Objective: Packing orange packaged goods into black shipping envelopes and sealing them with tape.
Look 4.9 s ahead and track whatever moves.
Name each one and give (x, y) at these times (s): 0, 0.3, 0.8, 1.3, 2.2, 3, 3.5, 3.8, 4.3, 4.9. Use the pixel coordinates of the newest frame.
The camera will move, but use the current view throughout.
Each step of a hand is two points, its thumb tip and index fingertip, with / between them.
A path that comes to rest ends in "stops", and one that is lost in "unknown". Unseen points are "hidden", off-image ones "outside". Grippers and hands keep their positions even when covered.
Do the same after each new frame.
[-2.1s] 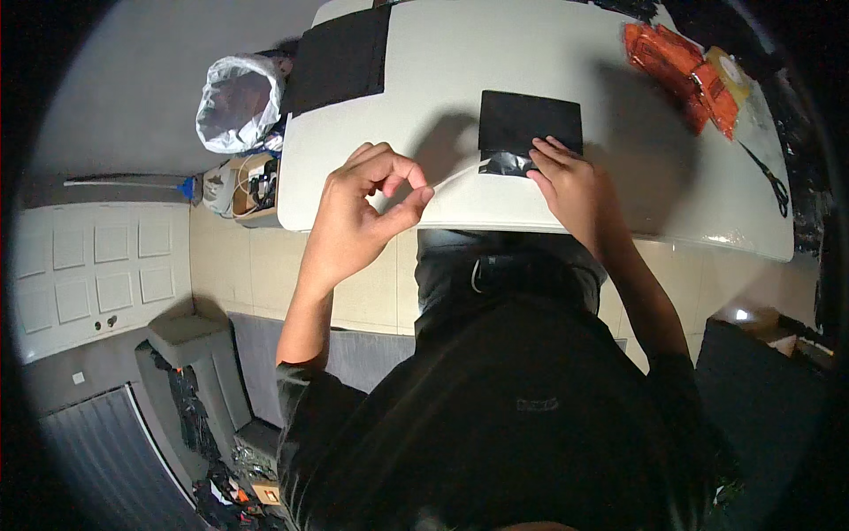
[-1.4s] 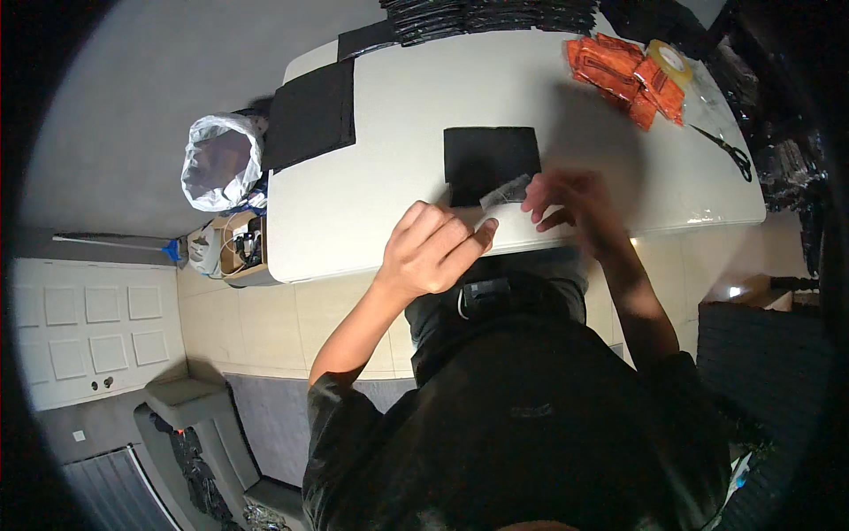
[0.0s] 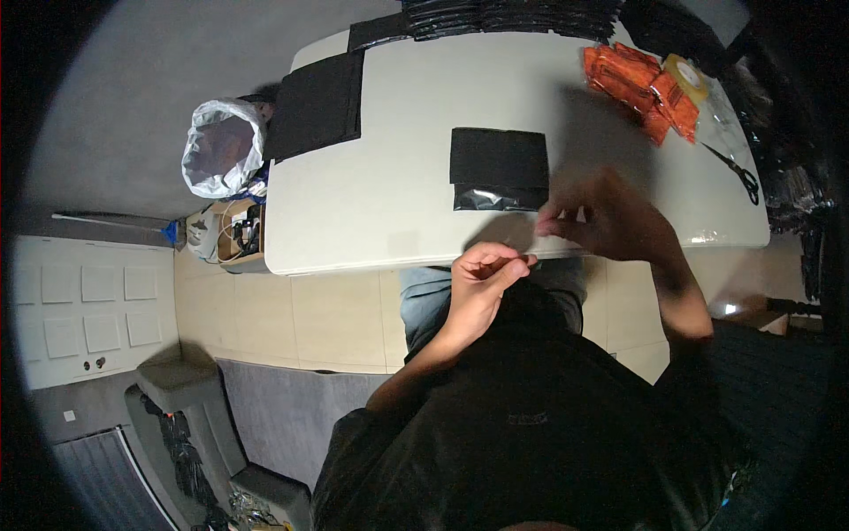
small folded black envelope: (499, 169) (499, 169) (499, 169) (499, 169) (499, 169) (497, 173) (499, 161) (499, 160) (510, 154) (523, 187)
strip of clear tape: (533, 243) (510, 217) (495, 198) (496, 194) (497, 201) hidden hidden hidden hidden hidden
left hand: (511, 266)/(512, 254) (491, 240)/(494, 225) (478, 224)/(470, 207) (486, 232)/(472, 210) (472, 257)/(462, 233) (449, 283)/(451, 281) (484, 217)/(481, 175) (472, 203)/(477, 177) (361, 126)/(367, 96) (492, 213)/(497, 201)
right hand: (545, 235)/(544, 227) (522, 198)/(527, 196) (504, 178)/(515, 176) (500, 175)/(514, 177) (506, 183)/(513, 177) (525, 210)/(526, 164) (500, 211)/(493, 168) (507, 210)/(495, 166) (535, 127)/(541, 133) (509, 158)/(496, 140)

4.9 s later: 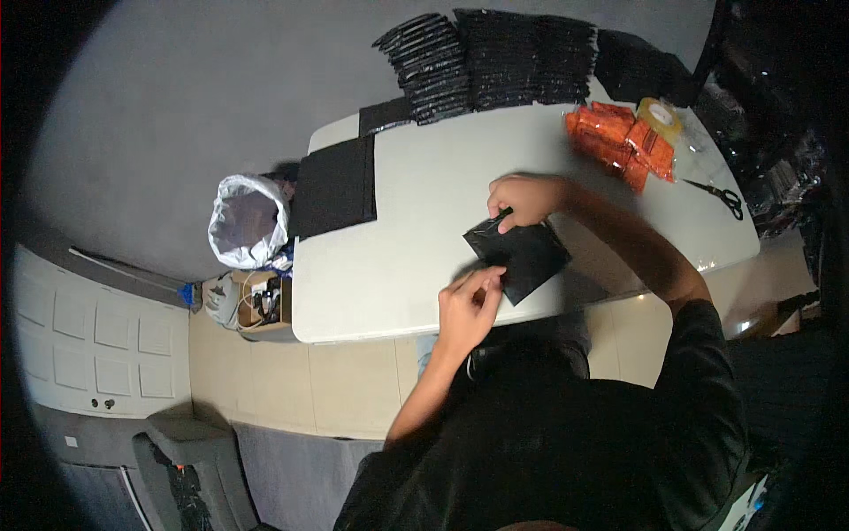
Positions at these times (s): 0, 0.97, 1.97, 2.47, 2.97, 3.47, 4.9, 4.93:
small folded black envelope: (520, 255) (410, 3) (385, 112) stops
left hand: (494, 282)/(497, 271) (491, 307)/(496, 303) (524, 341)/(524, 322) (520, 337)/(522, 320) (532, 339)/(532, 319) (529, 336)/(528, 318) (480, 309)/(481, 300) (452, 296)/(454, 290)
right hand: (506, 231)/(494, 215) outside (359, 133)/(371, 111) (369, 121)/(379, 100) (371, 125)/(378, 105) (369, 124)/(376, 102) (327, 183)/(320, 176) (326, 183)/(319, 176)

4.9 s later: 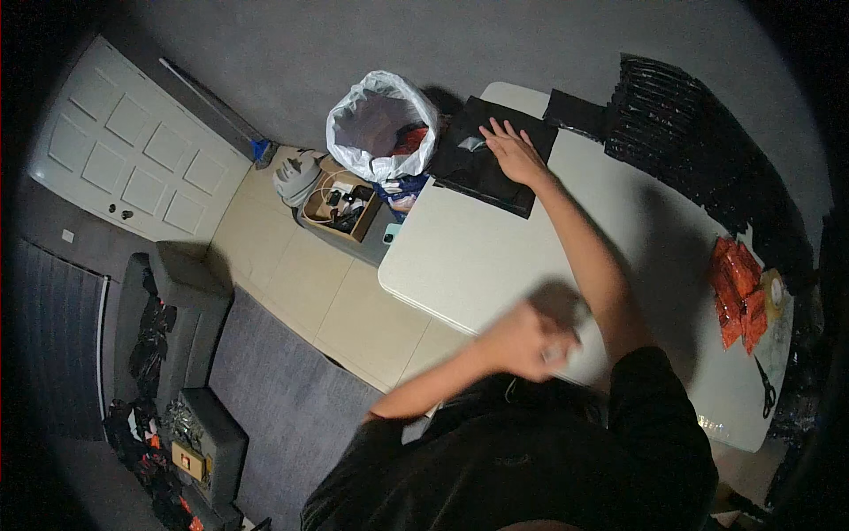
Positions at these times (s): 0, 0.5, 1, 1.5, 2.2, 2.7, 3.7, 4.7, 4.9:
black plastic shipping envelope: (491, 157) (491, 156) (496, 145) (602, 168) (570, 215) (625, 262) (610, 229) (680, 219) (616, 247)
left hand: (558, 340)/(561, 335) (449, 125)/(434, 131) (480, 121)/(474, 117) (563, 181)/(554, 180) (551, 173)/(570, 175) (571, 222)/(587, 200) (583, 214)/(580, 206) (667, 232)/(691, 226) (651, 272)/(662, 272)
right hand: (486, 141)/(479, 128) (487, 142)/(479, 127) (522, 113)/(526, 96) (639, 156)/(624, 140) (605, 211)/(595, 204) (675, 242)/(674, 245) (571, 257)/(591, 242) (685, 266)/(689, 262) (715, 281)/(719, 272)

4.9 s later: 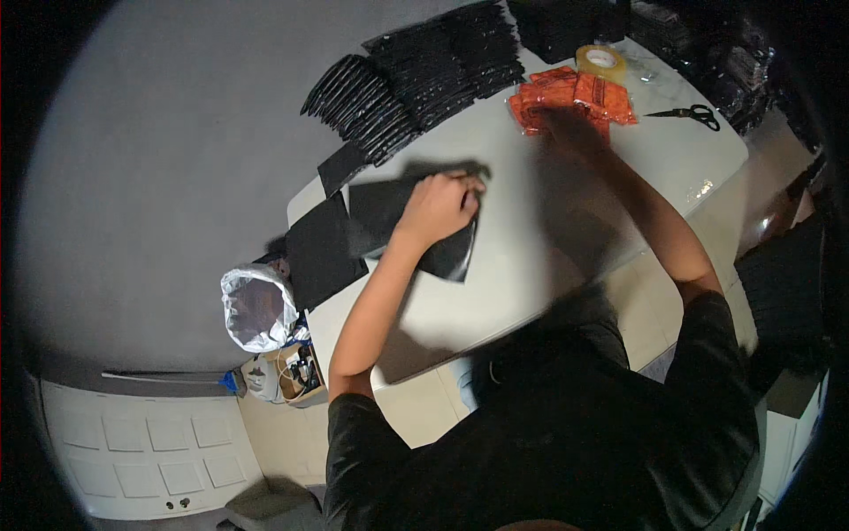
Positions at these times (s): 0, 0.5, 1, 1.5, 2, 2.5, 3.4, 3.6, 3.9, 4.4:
black plastic shipping envelope: (414, 226) (431, 228) (441, 212) (433, 217) (403, 230) (409, 211) (437, 185) (455, 220) (463, 222) (455, 235)
orange packet: (558, 122) (530, 193) (546, 172) (524, 180) (505, 225) (504, 226) (507, 242) (521, 233) (533, 220) (558, 184)
left hand: (468, 199)/(479, 186) (452, 192)/(454, 166) (410, 188)/(396, 155) (400, 214)/(414, 201) (376, 201)/(377, 165) (405, 186)/(418, 168) (400, 261)/(398, 247) (428, 288)/(432, 275) (474, 271)/(470, 259) (466, 200)/(458, 181)
right hand: (548, 123)/(544, 114) (496, 174)/(516, 175) (479, 183)/(492, 185) (513, 178)/(512, 178) (519, 214)/(520, 194) (519, 227)/(522, 203) (514, 242)/(522, 219) (529, 219)/(538, 211) (547, 204)/(552, 201) (535, 211)/(529, 186)

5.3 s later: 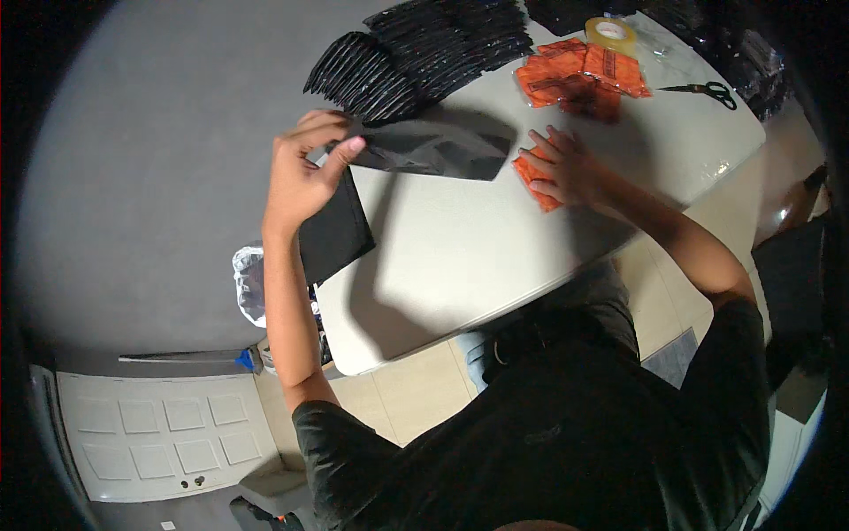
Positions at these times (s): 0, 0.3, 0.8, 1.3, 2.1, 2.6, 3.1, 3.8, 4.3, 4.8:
black plastic shipping envelope: (427, 147) (461, 166) (438, 161) (438, 184) (474, 200) (481, 207) (416, 109) (400, 109) (469, 179) (436, 187)
orange packet: (547, 177) (552, 190) (562, 168) (470, 83) hidden hidden hidden hidden hidden hidden
left hand: (365, 140)/(354, 134) (421, 133)/(409, 129) (402, 133)/(392, 128) (412, 193)/(412, 182) (444, 144)/(427, 152) (461, 166)/(444, 163) (361, 108)/(353, 108) (311, 94)/(313, 96) (403, 167)/(402, 172) (386, 188)/(390, 201)
right hand: (532, 187)/(522, 153) (544, 168)/(538, 143) (567, 147)/(563, 131) (499, 87)/(497, 74) (481, 180)/(488, 174) (490, 186)/(499, 185) (483, 123)/(487, 110) (455, 94)/(476, 82) (464, 153)/(468, 139) (457, 201)/(445, 164)

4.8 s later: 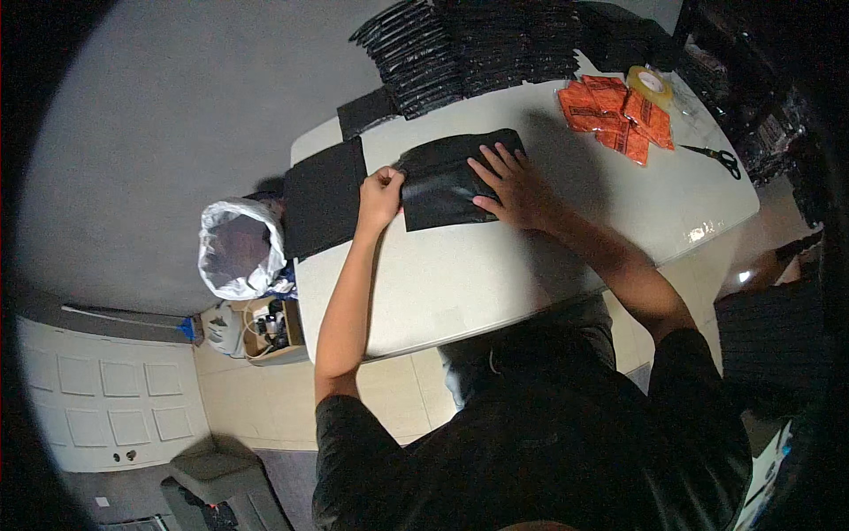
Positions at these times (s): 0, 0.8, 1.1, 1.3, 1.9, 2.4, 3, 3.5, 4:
black plastic shipping envelope: (460, 179) (466, 179) (459, 181) (468, 163) (335, 180) (344, 117) (457, 182) stops
left hand: (406, 166)/(405, 181) (416, 156)/(405, 170) (407, 146)/(397, 162) (413, 120)/(407, 126) (282, 112)/(280, 111) (220, 116)/(223, 124) (401, 155)/(396, 157) (402, 156)/(396, 158) (407, 155)/(403, 146)
right hand: (480, 199)/(477, 159) (465, 209)/(463, 165) (454, 185)/(460, 144) (486, 124)/(501, 98) (406, 127)/(397, 126) (429, 65)/(470, 66) (481, 160)/(483, 135) (463, 189)/(463, 151) (462, 207)/(464, 154)

